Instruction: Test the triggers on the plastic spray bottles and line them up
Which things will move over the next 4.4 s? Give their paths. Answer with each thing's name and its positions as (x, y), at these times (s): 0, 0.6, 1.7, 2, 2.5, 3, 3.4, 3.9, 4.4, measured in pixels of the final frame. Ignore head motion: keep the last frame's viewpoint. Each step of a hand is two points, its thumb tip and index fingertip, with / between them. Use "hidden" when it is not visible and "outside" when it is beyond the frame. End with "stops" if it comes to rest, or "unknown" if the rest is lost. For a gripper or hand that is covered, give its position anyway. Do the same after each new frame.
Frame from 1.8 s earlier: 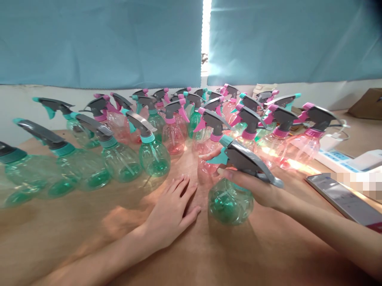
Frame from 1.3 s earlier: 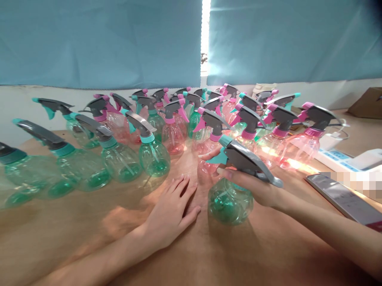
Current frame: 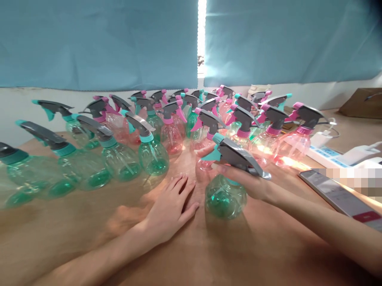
green spray bottle with teal trigger: (228, 184) (227, 185) (180, 154) (180, 149) stops
pale pink spray bottle: (207, 147) (207, 147) (207, 147) (207, 147) (207, 147) (207, 147) (208, 147) (221, 177) (257, 214)
left hand: (196, 203)/(195, 183) (197, 203)/(195, 182) (169, 212)/(169, 194) (169, 212)/(170, 194) (168, 212)/(170, 193) (168, 209)/(169, 192) (171, 204)/(175, 192) (209, 215)/(201, 180) (257, 244)/(246, 193)
right hand: (214, 167)/(216, 171) (222, 196)/(215, 159) (174, 163)/(186, 140) (175, 155)/(186, 136) (181, 157)/(185, 135) (225, 154)/(226, 145) (201, 149)/(213, 133) (212, 185)/(228, 177) (257, 215)/(257, 197)

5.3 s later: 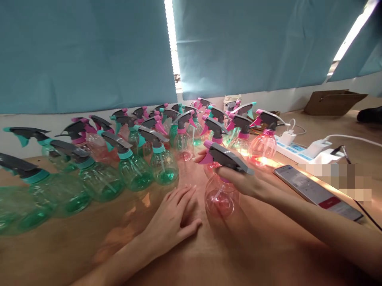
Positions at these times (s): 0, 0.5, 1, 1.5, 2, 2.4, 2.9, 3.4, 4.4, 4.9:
pale pink spray bottle: (223, 186) (219, 181) (220, 182) (219, 179) (219, 180) (217, 182) stops
right hand: (215, 170)/(197, 160) (215, 169)/(210, 168) (216, 168)/(216, 168) (213, 168)/(205, 163) (210, 167)/(197, 159) (209, 167)/(199, 158) (210, 167)/(201, 160) (210, 165)/(223, 172) (210, 163)/(200, 159) (209, 168)/(199, 157)

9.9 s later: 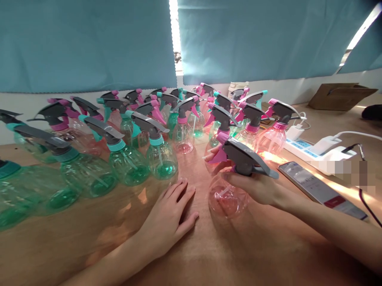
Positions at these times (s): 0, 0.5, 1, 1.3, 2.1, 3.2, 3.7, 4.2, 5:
pale pink spray bottle: (231, 184) (232, 184) (230, 183) (230, 183) (231, 183) (233, 184) (230, 182) (217, 174) (200, 164)
left hand: (195, 213)/(196, 190) (196, 213)/(195, 190) (195, 212)/(196, 190) (196, 212)/(196, 190) (195, 213)/(196, 190) (196, 212)/(196, 190) (196, 212)/(196, 190) (196, 213)/(196, 191) (193, 224)/(193, 202)
right hand: (225, 175)/(229, 174) (225, 175)/(231, 179) (222, 172)/(213, 166) (221, 171)/(219, 170) (221, 173)/(222, 163) (229, 173)/(248, 179) (222, 172)/(216, 165) unknown

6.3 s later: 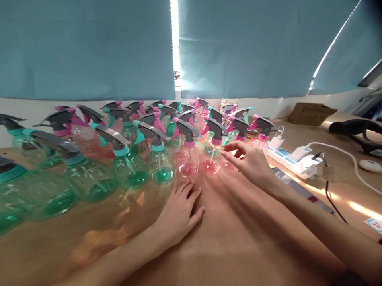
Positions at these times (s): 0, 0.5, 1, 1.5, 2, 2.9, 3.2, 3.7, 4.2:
pink spray bottle: (213, 151) (215, 150) (221, 164) (171, 209) (137, 239) (145, 223) (143, 222) (146, 216) (148, 215)
left hand: (203, 208)/(201, 191) (215, 205)/(213, 188) (208, 215)/(208, 194) (172, 245)/(165, 203) (153, 270)/(146, 212) (154, 249)/(153, 215) (152, 245)/(151, 214) stops
right hand: (221, 154)/(222, 151) (209, 151)/(215, 145) (215, 171)/(223, 158) (155, 236)/(175, 202) (90, 247)/(106, 211) (136, 193)/(149, 198) (137, 194)/(154, 201) (138, 190)/(147, 192) (140, 191)/(135, 182)

